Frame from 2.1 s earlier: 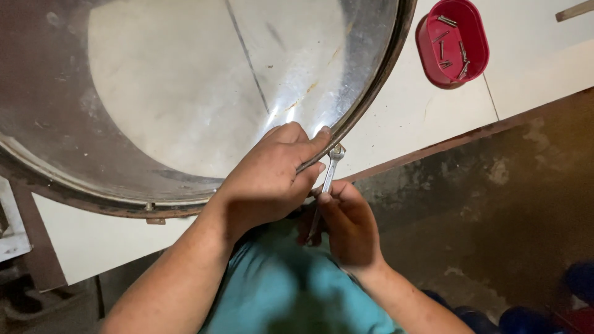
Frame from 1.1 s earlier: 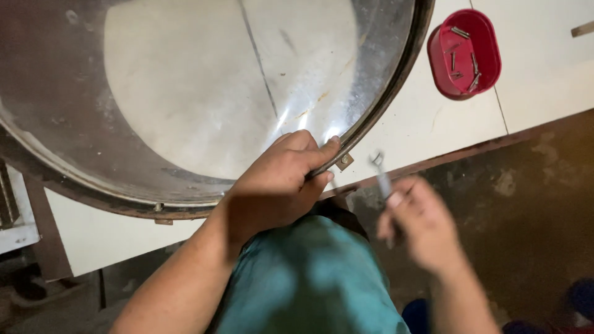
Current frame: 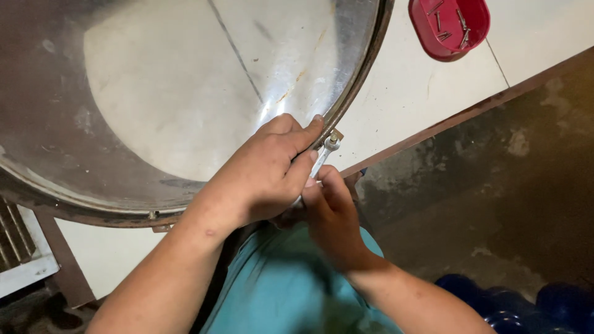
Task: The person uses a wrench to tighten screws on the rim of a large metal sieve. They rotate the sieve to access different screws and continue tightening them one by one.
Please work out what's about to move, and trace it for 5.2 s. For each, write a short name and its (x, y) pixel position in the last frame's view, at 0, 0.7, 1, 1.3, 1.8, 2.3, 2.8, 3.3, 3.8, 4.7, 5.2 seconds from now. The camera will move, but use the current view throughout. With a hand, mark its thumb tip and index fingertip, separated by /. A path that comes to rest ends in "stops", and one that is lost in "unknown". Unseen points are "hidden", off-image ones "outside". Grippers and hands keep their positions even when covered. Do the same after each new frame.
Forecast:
silver combination wrench: (309, 181) (344, 179) (373, 121) (389, 114) (344, 193) (317, 185) (304, 181) (304, 177) (355, 176) (371, 187) (315, 188)
large round metal sieve: (183, 80) (174, 79) (175, 78) (181, 74) (180, 74) (177, 80) (182, 85) (180, 81) (172, 75) (174, 77) (173, 86)
left hand: (310, 155)/(323, 122) (307, 160)/(322, 130) (305, 158)/(323, 132) (304, 162)/(322, 134) (307, 160)/(320, 131) (309, 155)/(322, 131) (306, 157)/(321, 128) (305, 158)/(320, 131) (306, 156)/(318, 129) (301, 160)/(319, 133) (306, 157)/(319, 128)
right hand: (308, 179)/(305, 186) (344, 180)/(342, 177) (372, 120)/(373, 117) (392, 113)/(391, 114) (346, 194)/(338, 195) (321, 180)/(320, 181) (314, 169)/(309, 172) (312, 170)/(311, 176) (357, 174)/(352, 167) (374, 176)/(369, 178) (314, 182)/(318, 191)

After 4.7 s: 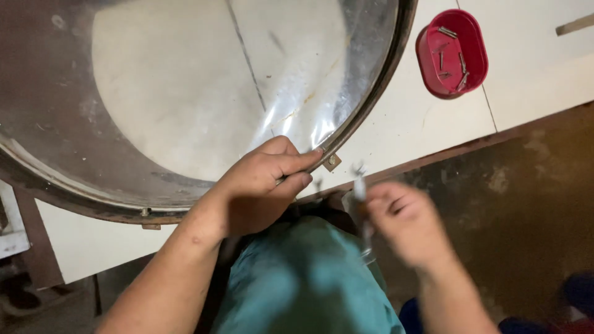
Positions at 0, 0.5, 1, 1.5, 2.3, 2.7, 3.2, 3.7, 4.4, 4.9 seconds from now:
silver combination wrench: (363, 210) (310, 204) (309, 198) (314, 175) (360, 183) (393, 143) (324, 208) (313, 194) (397, 161) (329, 201)
large round metal sieve: (194, 82) (191, 91) (189, 87) (189, 85) (183, 76) (185, 77) (196, 82) (190, 85) (186, 82) (191, 80)
right hand: (367, 200)/(362, 201) (310, 199)/(313, 207) (311, 191)/(311, 197) (308, 176)/(312, 194) (354, 183)/(355, 187) (388, 151)/(394, 154) (324, 198)/(322, 208) (317, 185)/(316, 188) (388, 165)/(390, 163) (330, 193)/(327, 200)

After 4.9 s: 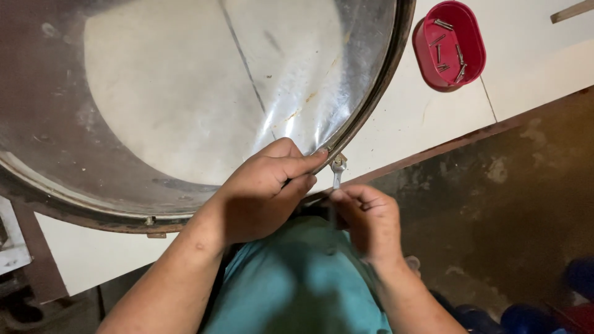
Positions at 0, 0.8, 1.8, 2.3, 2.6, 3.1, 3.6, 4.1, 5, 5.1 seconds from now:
silver combination wrench: (334, 201) (357, 195) (347, 196) (373, 141) (376, 198) (338, 199) (373, 174) (403, 148) (340, 195) (332, 195)
large round metal sieve: (190, 85) (183, 86) (199, 82) (199, 90) (193, 86) (195, 96) (189, 98) (199, 92) stops
left hand: (309, 176)/(330, 157) (310, 176)/(324, 152) (313, 176)/(331, 152) (312, 177)/(332, 150) (314, 171)/(324, 168) (311, 177)/(329, 152) (312, 174)/(331, 151) (310, 174)/(329, 149) (311, 172)/(333, 150) (310, 170)/(333, 152)
right hand: (335, 193)/(332, 200) (352, 182)/(358, 191) (348, 201)/(348, 212) (381, 145)/(381, 137) (380, 200)/(380, 201) (341, 202)/(334, 205) (371, 177)/(373, 180) (402, 148)/(402, 148) (342, 198)/(333, 200) (336, 194)/(327, 198)

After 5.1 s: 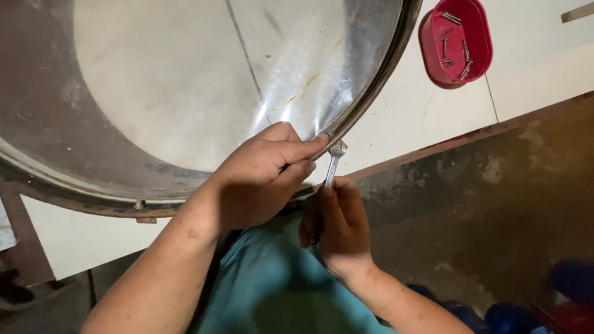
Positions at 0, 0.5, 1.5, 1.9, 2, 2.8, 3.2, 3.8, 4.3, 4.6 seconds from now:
silver combination wrench: (328, 187) (376, 135) (349, 186) (344, 183) (363, 174) (370, 178) (354, 181) (343, 186) (335, 185) (356, 185)
large round metal sieve: (189, 74) (192, 74) (188, 44) (159, 59) (158, 62) (168, 71) (162, 63) (165, 53) (162, 54) (151, 53)
left hand: (306, 160)/(331, 143) (312, 161)/(326, 152) (317, 157)/(342, 140) (311, 159)/(333, 136) (311, 160)/(332, 138) (311, 161)/(330, 142) (311, 164)/(317, 165) (310, 172)/(320, 152) (303, 175)/(321, 149) (295, 166)/(311, 157)
right hand: (332, 187)/(323, 191) (380, 135)/(378, 134) (348, 194)/(348, 190) (342, 189)/(342, 184) (364, 180)/(364, 171) (372, 181)/(371, 187) (357, 187)/(351, 191) (345, 194)/(341, 198) (333, 188)/(329, 191) (354, 190)/(348, 184)

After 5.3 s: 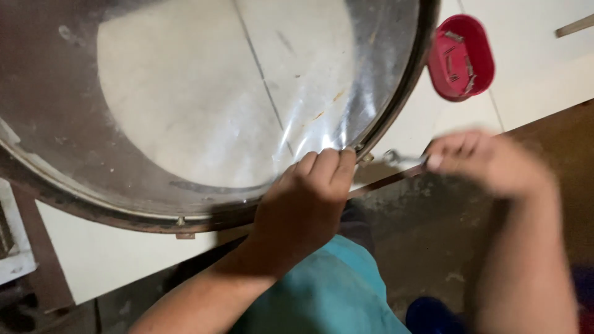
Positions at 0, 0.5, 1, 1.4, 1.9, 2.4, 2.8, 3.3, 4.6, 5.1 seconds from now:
silver combination wrench: (426, 161) (374, 196) (368, 194) (399, 146) (404, 188) (361, 200) (357, 197) (401, 147) (357, 192) (399, 167)
large round metal sieve: (204, 87) (221, 92) (220, 92) (220, 90) (221, 89) (222, 93) (225, 94) (221, 97) (211, 98) (196, 91)
left hand: (328, 177)/(344, 159) (337, 185)/(352, 149) (343, 177)/(348, 152) (336, 179)/(352, 150) (340, 168)/(351, 149) (343, 192)/(349, 151) (335, 183)/(350, 150) (338, 174)/(350, 152) (338, 186)/(342, 166) (327, 180)/(337, 182)
right hand: (426, 165)/(421, 173) (374, 199)/(367, 207) (365, 198)/(356, 200) (412, 146)/(401, 147) (407, 195)/(403, 199) (362, 207)/(350, 210) (355, 204)/(346, 204) (412, 148)/(405, 146) (356, 197)/(354, 203) (405, 175)/(403, 177)

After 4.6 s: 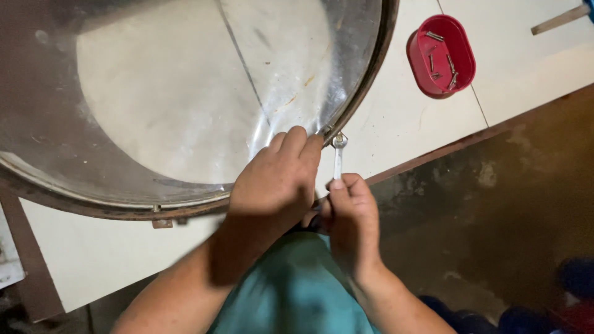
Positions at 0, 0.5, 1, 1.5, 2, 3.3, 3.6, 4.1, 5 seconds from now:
silver combination wrench: (337, 178) (379, 155) (400, 130) (353, 177) (351, 175) (335, 181) (342, 177) (368, 125) (338, 179)
large round metal sieve: (182, 83) (168, 77) (173, 76) (183, 78) (185, 76) (199, 78) (193, 76) (190, 78) (196, 74)
left hand: (315, 169)/(318, 150) (302, 163)/(312, 165) (298, 160)/(310, 165) (308, 155)/(314, 150) (304, 154)/(314, 146) (300, 162)/(310, 161) (302, 159)/(313, 152) (303, 156)/(314, 136) (305, 168)/(307, 152)
right hand: (335, 183)/(334, 190) (385, 162)/(384, 165) (403, 138)/(404, 146) (353, 181)/(349, 193) (351, 181)/(348, 191) (332, 185)/(320, 190) (340, 183)/(332, 188) (375, 126)/(376, 131) (340, 184)/(326, 183)

